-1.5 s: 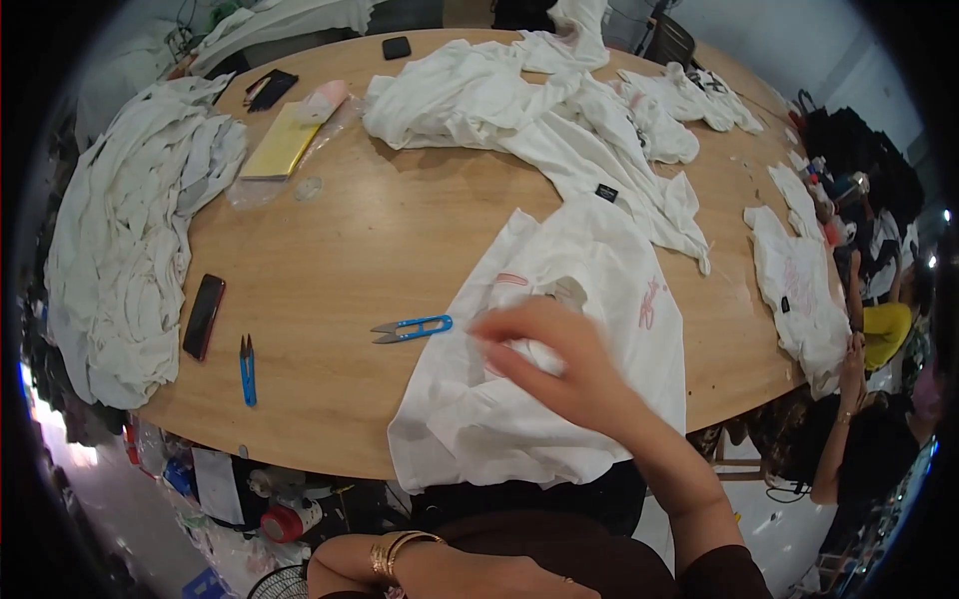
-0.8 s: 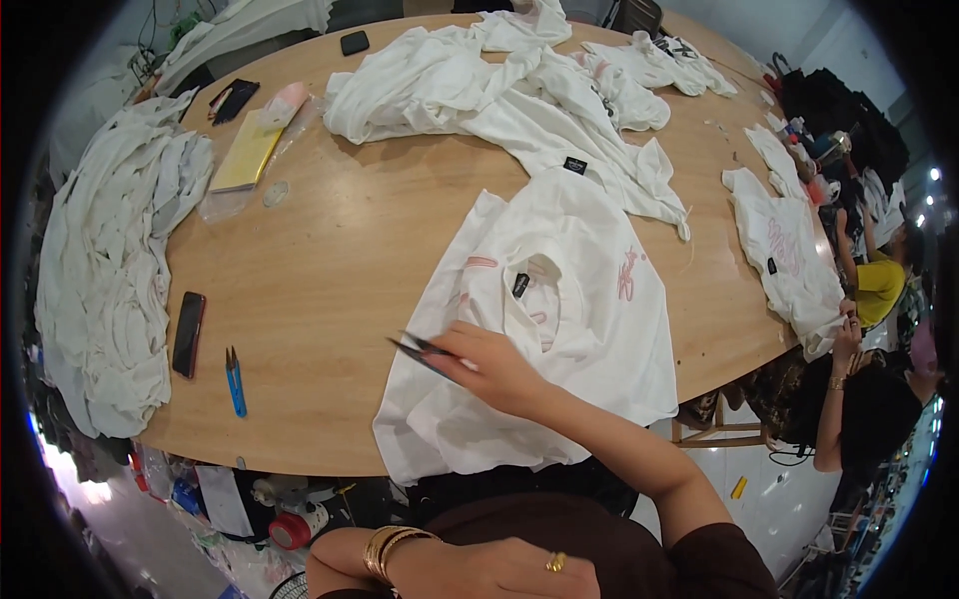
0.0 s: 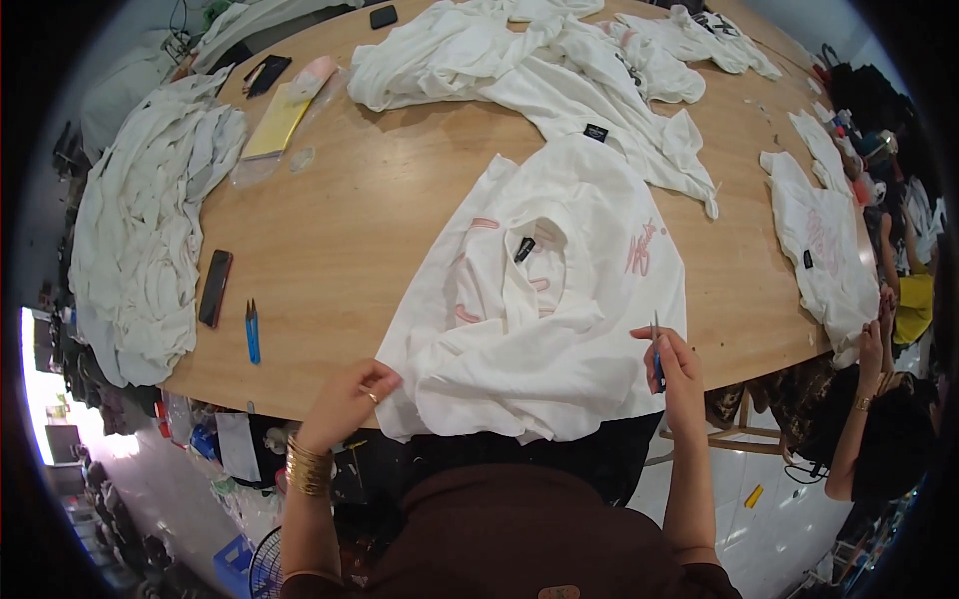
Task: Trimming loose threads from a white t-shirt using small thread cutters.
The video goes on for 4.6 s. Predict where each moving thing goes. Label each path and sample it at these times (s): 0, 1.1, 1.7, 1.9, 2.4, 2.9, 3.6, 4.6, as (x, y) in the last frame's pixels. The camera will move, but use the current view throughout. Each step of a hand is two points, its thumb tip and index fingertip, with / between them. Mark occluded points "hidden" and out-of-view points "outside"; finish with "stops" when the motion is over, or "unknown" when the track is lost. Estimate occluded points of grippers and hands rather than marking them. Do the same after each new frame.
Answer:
blue thread cutters: (658, 356) (678, 397) (662, 376) (655, 358) (635, 344) (581, 400) (569, 394) (567, 392)
white t-shirt with pink print: (512, 332) (555, 308) (557, 307) (554, 305) (551, 305) (556, 308) hidden hidden
left hand: (398, 386)/(392, 370) (540, 330)/(549, 314) (550, 372)/(536, 328) (547, 368)/(537, 334) (539, 373)/(540, 326) (544, 362)/(542, 316) unknown
right hand: (661, 335)/(635, 337) (633, 382)/(642, 377) (621, 381)/(622, 377) (621, 370)/(615, 374) (607, 355)/(601, 367) (595, 403)/(571, 403) (583, 399)/(561, 409) (579, 398)/(568, 407)

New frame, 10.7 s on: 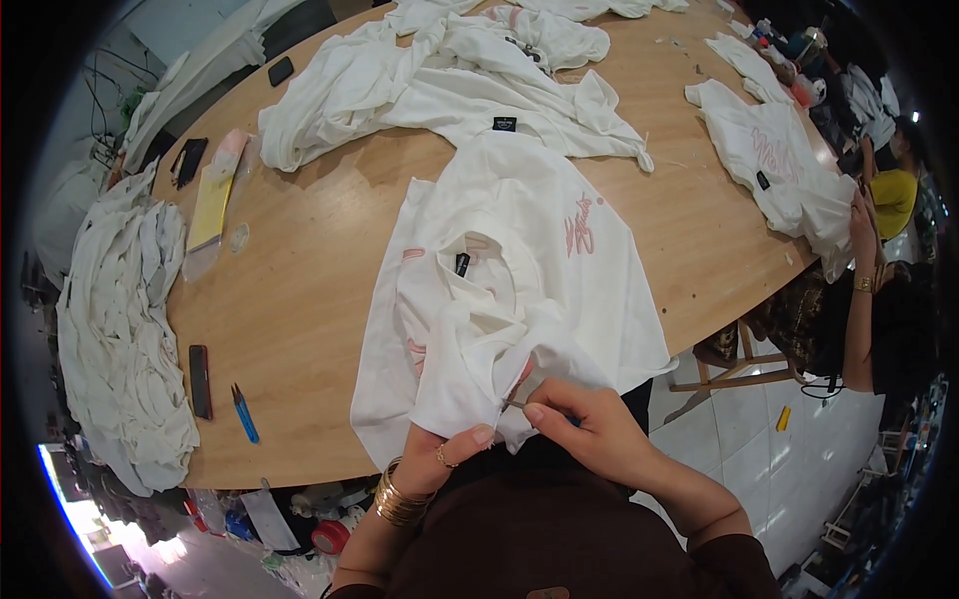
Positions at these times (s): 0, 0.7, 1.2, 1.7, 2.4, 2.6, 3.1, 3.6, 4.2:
blue thread cutters: (524, 406) (522, 406) (527, 417) (532, 416) (517, 405) (519, 420) (515, 424) (513, 422) (524, 424)
left hand: (491, 434)/(482, 354) (492, 439)/(482, 365) (485, 437)/(474, 362) (479, 437)/(475, 350) (482, 440)/(478, 362) (474, 440)/(466, 341) (466, 444)/(458, 342) (470, 447)/(468, 348) (468, 447)/(460, 349)
right hand: (530, 410)/(533, 412) (526, 413)/(532, 420) (526, 421)/(534, 425) (529, 417)/(535, 421) (520, 411)/(520, 414) (523, 424)/(529, 428) (518, 428)/(524, 432) stops

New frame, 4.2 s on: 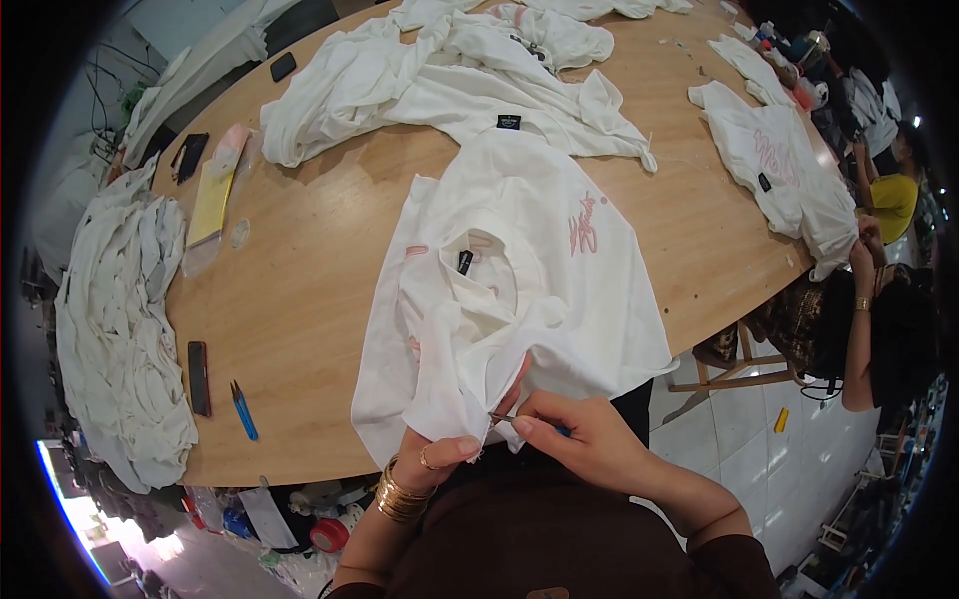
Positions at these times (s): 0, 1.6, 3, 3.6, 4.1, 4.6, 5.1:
blue thread cutters: (527, 422) (562, 358) (515, 400) (518, 405) (518, 398) (563, 386) (573, 368)
left hand: (472, 446)/(463, 347) (459, 409)/(466, 349) (469, 437)/(453, 370) (463, 432)/(458, 383) (474, 442)/(477, 386) (451, 411)/(457, 359) (475, 406)/(476, 358)
right hand: (518, 426)/(523, 427) (541, 371)/(544, 350) (522, 402)/(515, 411) (522, 409)/(517, 413) (520, 406)/(525, 409) (550, 382)/(535, 355) (538, 385)/(539, 365)

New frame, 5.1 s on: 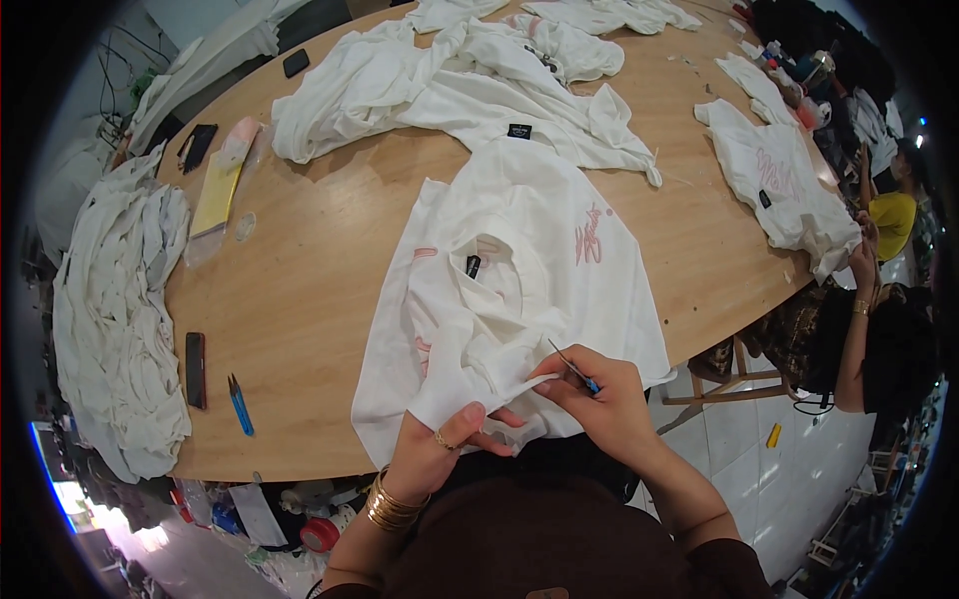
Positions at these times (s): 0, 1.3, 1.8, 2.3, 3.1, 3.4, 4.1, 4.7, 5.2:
blue thread cutters: (577, 371) (522, 414) (524, 417) (520, 416) (521, 417) (521, 417) (555, 417) (549, 410) (519, 411)
left hand: (481, 406)/(481, 360) (482, 420)/(483, 385) (467, 420)/(471, 364) (472, 421)/(480, 369) (477, 426)/(478, 367) (479, 426)/(483, 372) (485, 433)/(482, 380) (469, 414)/(482, 356) (460, 410)/(498, 359)
right hand: (543, 388)/(544, 368) (531, 411)/(522, 426) (535, 412)/(535, 435) (529, 415)/(532, 439) (533, 416)/(534, 424) (528, 419)/(527, 426) (540, 410)/(539, 381) (553, 414)/(546, 395) (535, 417)/(519, 433)

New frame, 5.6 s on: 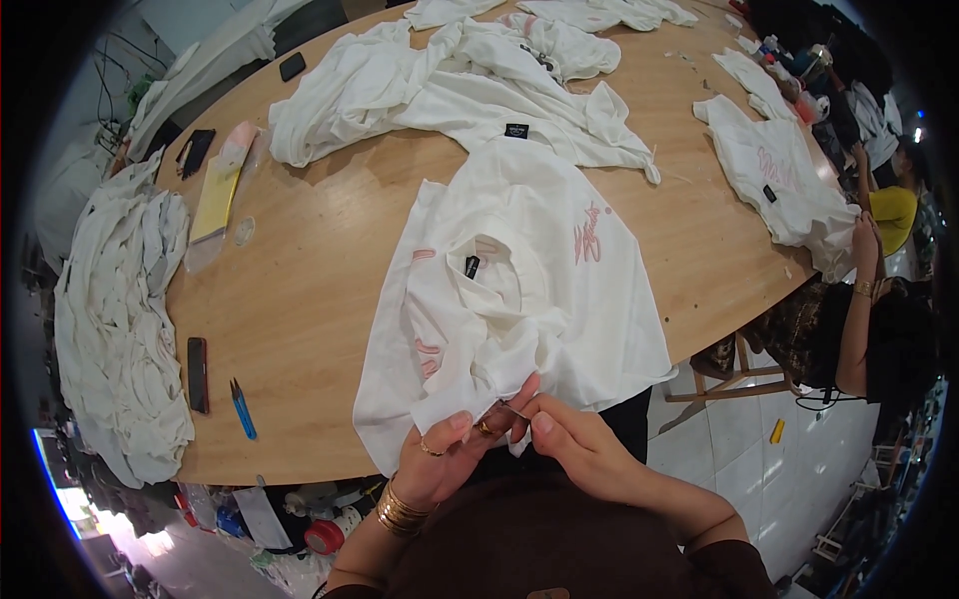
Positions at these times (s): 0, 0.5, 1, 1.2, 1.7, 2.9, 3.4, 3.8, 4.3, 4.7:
blue thread cutters: (523, 416) (522, 420) (583, 413) (563, 405) (548, 403) (522, 418) (520, 411) (553, 419) (551, 412) (523, 416)
left hand: (466, 415)/(502, 364) (468, 420)/(503, 365) (463, 421)/(506, 371) (468, 419)/(506, 376) (493, 396)/(502, 372) (480, 401)/(486, 410) (499, 418)/(491, 368) (491, 418)/(488, 374) (482, 407)/(481, 358) (478, 406)/(484, 376)
right hand: (534, 418)/(518, 434) (534, 417)/(525, 443) (537, 425)/(546, 398) (539, 407)/(543, 382) (539, 420)/(542, 388) (539, 417)/(525, 439) (530, 414)/(523, 429) (546, 411)/(540, 384) (551, 414)/(547, 398) (537, 424)/(531, 430)

